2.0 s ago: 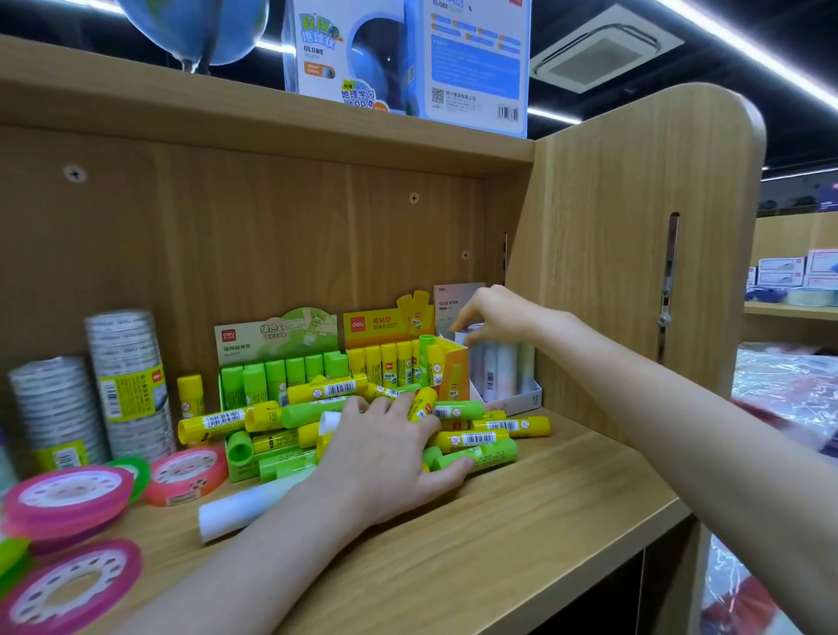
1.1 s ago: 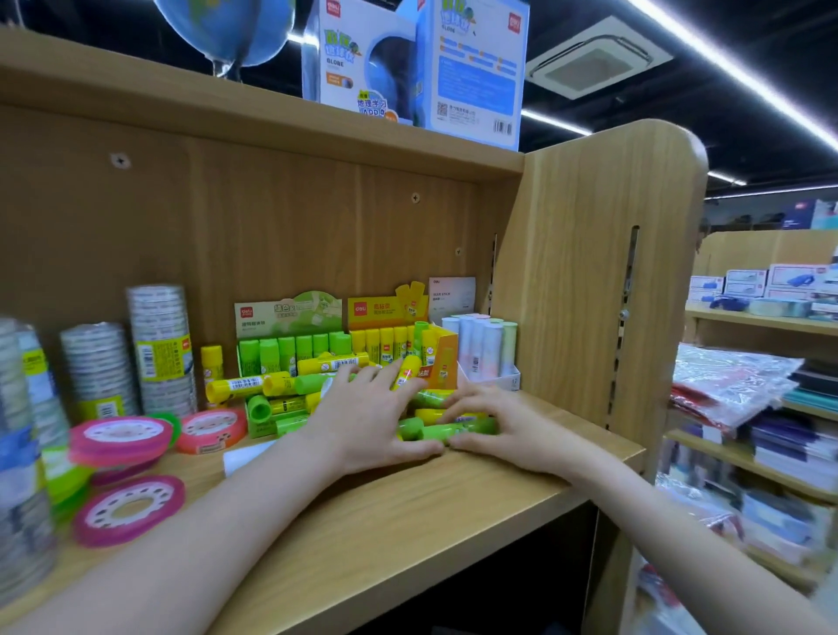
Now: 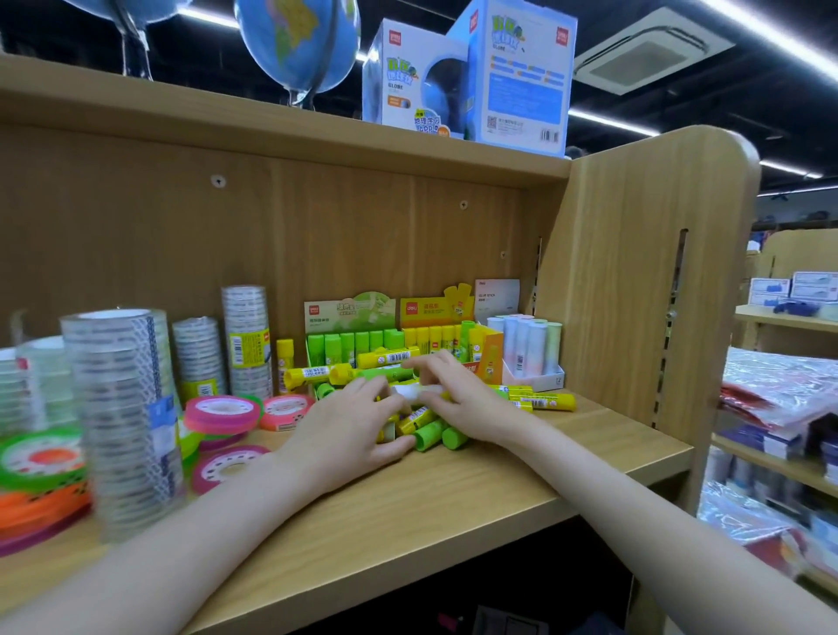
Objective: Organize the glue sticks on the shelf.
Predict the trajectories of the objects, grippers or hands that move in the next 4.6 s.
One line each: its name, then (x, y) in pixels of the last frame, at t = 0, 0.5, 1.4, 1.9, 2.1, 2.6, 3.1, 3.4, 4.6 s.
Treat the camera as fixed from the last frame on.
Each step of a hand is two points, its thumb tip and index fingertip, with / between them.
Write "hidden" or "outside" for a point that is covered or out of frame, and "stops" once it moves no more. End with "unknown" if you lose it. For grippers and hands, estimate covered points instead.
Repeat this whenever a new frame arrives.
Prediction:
pale pink glue stick: (406, 390) (490, 342) (520, 340) (513, 340) stops
pale mint glue stick: (349, 433) (349, 433) (349, 433) (349, 433) (349, 433) (349, 433) (389, 438) (372, 440) (543, 378)
green glue stick: (458, 435) (504, 419) (504, 419) (504, 419) (504, 419) (504, 419) (493, 433) (489, 437) (513, 423)
left hand: (418, 440)/(408, 411) (443, 415)/(445, 387) (510, 421)/(485, 396) (509, 422)/(486, 395) (509, 421)/(486, 394) (510, 417)/(484, 402) (430, 464)/(422, 435) (410, 463)/(410, 400) (492, 427)/(500, 391)
right hand: (418, 389)/(399, 363) (495, 327)/(506, 300) (511, 341)/(521, 330) (506, 323)/(509, 314) (502, 327)/(510, 323) (522, 312)/(517, 289) (480, 435)/(466, 398) (458, 441)/(433, 408) (557, 364)/(556, 366)

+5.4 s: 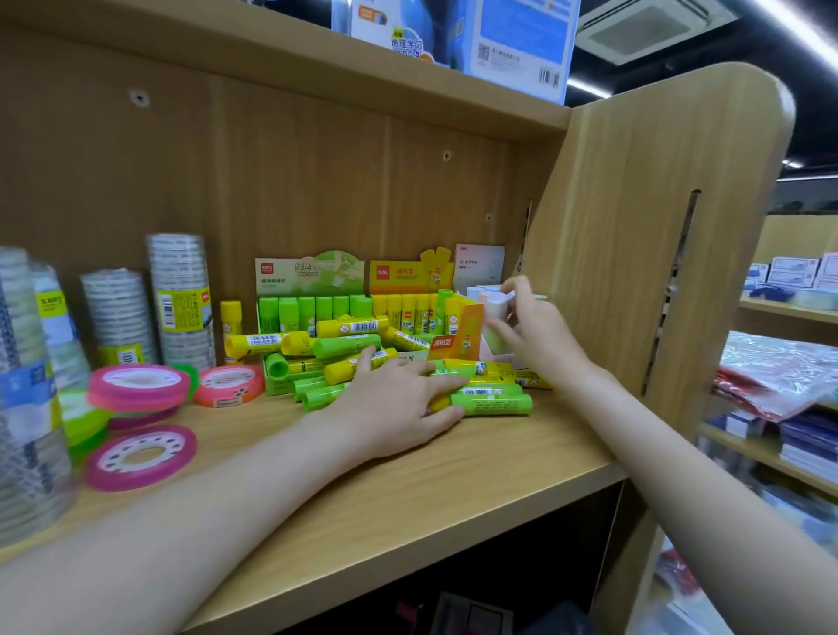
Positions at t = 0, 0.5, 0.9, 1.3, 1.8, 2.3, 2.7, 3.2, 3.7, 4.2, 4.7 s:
pale mint glue stick: (508, 312) (528, 306) (507, 320) (507, 322) (504, 323) (507, 326) (503, 323) (510, 323) (495, 322) stops
right hand: (488, 318)/(498, 299) (518, 309)/(523, 282) (505, 307)/(508, 291) (512, 292)/(510, 281) (492, 292)/(501, 290) (512, 302)/(511, 293) (497, 300)/(500, 292) (518, 305)/(517, 296) (502, 291)/(488, 290) (496, 304)/(500, 291) (493, 303)/(502, 296)

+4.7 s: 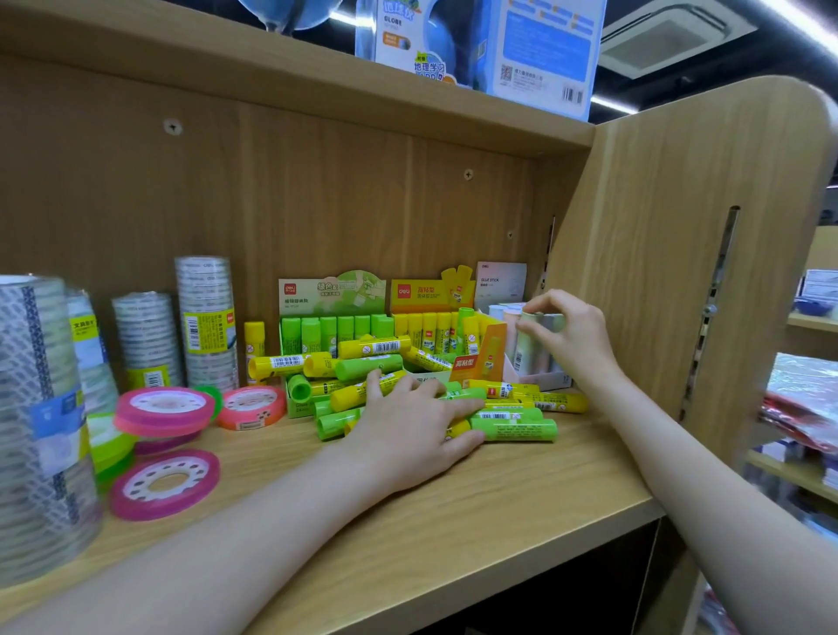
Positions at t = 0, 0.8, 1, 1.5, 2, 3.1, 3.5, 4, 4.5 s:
yellow glue stick: (373, 347) (373, 347) (373, 347) (373, 347) (441, 311) (477, 332) (473, 334) (473, 336) hidden
green glue stick: (464, 328) (464, 328) (464, 328) (464, 328) (464, 328) (464, 328) (464, 328) (458, 328) (483, 375)
left hand: (485, 425)/(487, 390) (485, 426)/(486, 390) (484, 425)/(486, 390) (456, 431)/(457, 391) stops
right hand: (518, 322)/(527, 315) (556, 320)/(548, 287) (580, 348)/(550, 314) (440, 345)/(427, 332) (438, 316)/(429, 276) (476, 313)/(480, 313) (475, 310)/(474, 318) (452, 304)/(452, 293) (509, 357)/(513, 349)

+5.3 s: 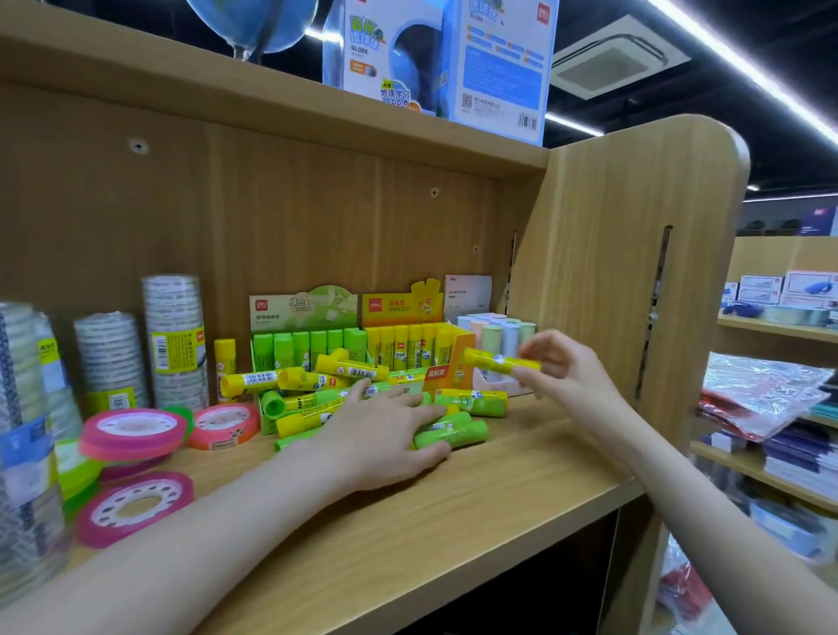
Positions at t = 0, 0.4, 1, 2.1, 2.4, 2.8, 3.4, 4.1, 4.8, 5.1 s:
yellow glue stick: (501, 363) (429, 326) (428, 344) (442, 348) hidden hidden hidden hidden hidden hidden
yellow glue stick: hidden hidden hidden hidden (454, 394) (463, 351) (418, 312) (432, 336) (426, 326) (420, 337)
left hand: (453, 441)/(451, 398) (443, 437)/(448, 399) (438, 439)/(441, 400) (438, 440)/(439, 401) (437, 440)/(426, 395) (439, 447)/(438, 393) (430, 447)/(425, 399) stops
right hand: (511, 373)/(518, 355) (421, 315)/(427, 292) (429, 316)/(431, 317) (452, 406)/(452, 391) (487, 418)/(485, 405) (454, 354)/(441, 356) (411, 313)/(411, 293) (411, 332)/(409, 312) (414, 328)/(410, 311) (410, 339)/(422, 311)

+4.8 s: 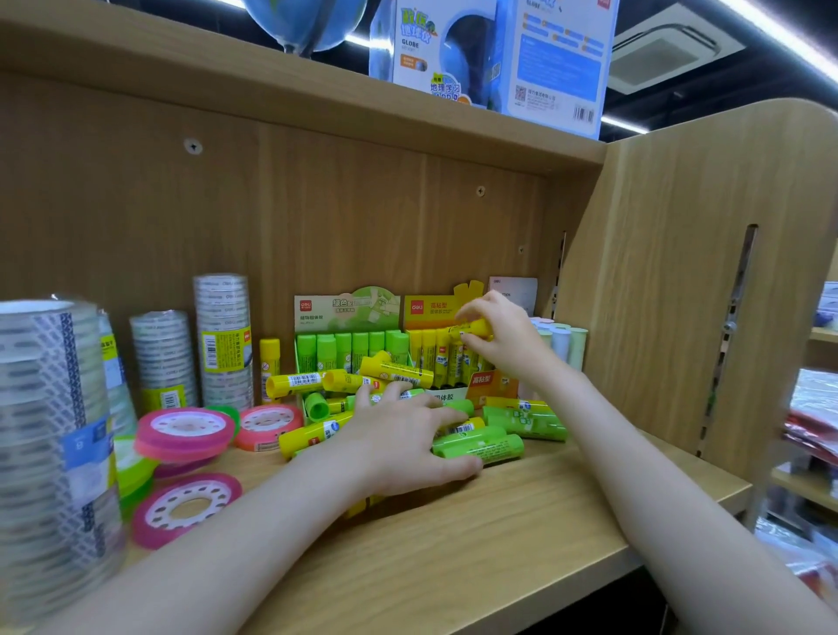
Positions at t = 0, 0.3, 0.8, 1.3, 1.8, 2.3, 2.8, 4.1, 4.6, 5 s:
yellow glue stick: (471, 330) (465, 341) (479, 343) (488, 356) (488, 356) hidden hidden hidden hidden hidden
yellow glue stick: (516, 405) (516, 405) (516, 405) (516, 405) (557, 390) (492, 336) (475, 332) (487, 347) hidden hidden
yellow glue stick: (395, 373) (395, 373) (395, 373) (395, 373) (395, 373) (395, 373) (395, 373) (395, 373) (395, 373) (454, 325)
right hand: (458, 331)/(454, 314) (453, 343)/(467, 313) (469, 321)/(469, 327) (553, 379)/(537, 384) (576, 385)/(567, 374) (466, 335)/(468, 323) (477, 311)/(478, 301) (473, 331)/(468, 325) (442, 347)/(437, 334) (462, 327)/(461, 303)

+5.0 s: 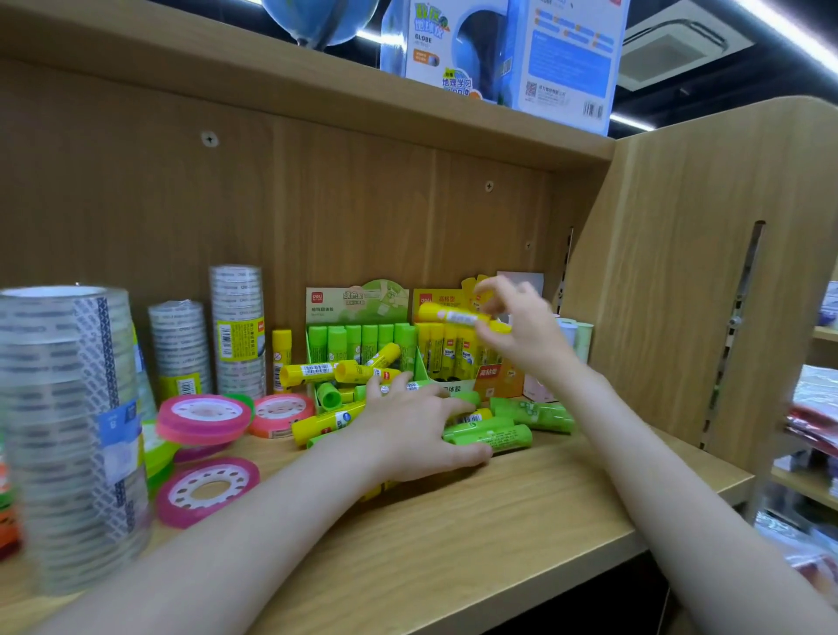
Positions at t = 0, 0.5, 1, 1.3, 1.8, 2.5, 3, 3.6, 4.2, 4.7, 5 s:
yellow glue stick: (462, 318) (532, 283) (501, 325) (505, 345) (502, 345) (499, 346) hidden hidden hidden hidden hidden
yellow glue stick: (380, 359) (380, 359) (380, 359) (380, 359) (380, 359) (514, 262) (484, 316) (498, 343) (499, 349) hidden hidden
green glue stick: (494, 439) (494, 439) (494, 439) (494, 439) (494, 439) (494, 439) (494, 439) (494, 439) (493, 441) (434, 454) (428, 453)
green glue stick: (540, 418) (540, 418) (540, 418) (540, 418) (540, 418) (540, 418) (540, 418) (540, 418) (551, 422) (466, 422) (500, 434)
left hand: (492, 445)/(477, 398) (492, 445)/(479, 398) (493, 445)/(478, 398) (492, 446)/(478, 398) (494, 443)/(471, 396) (495, 444)/(471, 395) (495, 445)/(471, 398) (493, 445)/(470, 397) (490, 445)/(468, 400) (452, 478)/(429, 406) (428, 469)/(420, 412)
right hand: (470, 321)/(470, 297) (519, 294)/(547, 265) (491, 337)/(499, 314) (495, 328)/(500, 323) (412, 348)/(393, 328) (502, 279)/(524, 284) (481, 316)/(484, 297) (507, 329)/(486, 327) (525, 428)/(500, 403) (444, 457)/(423, 406) (483, 450)/(492, 417)

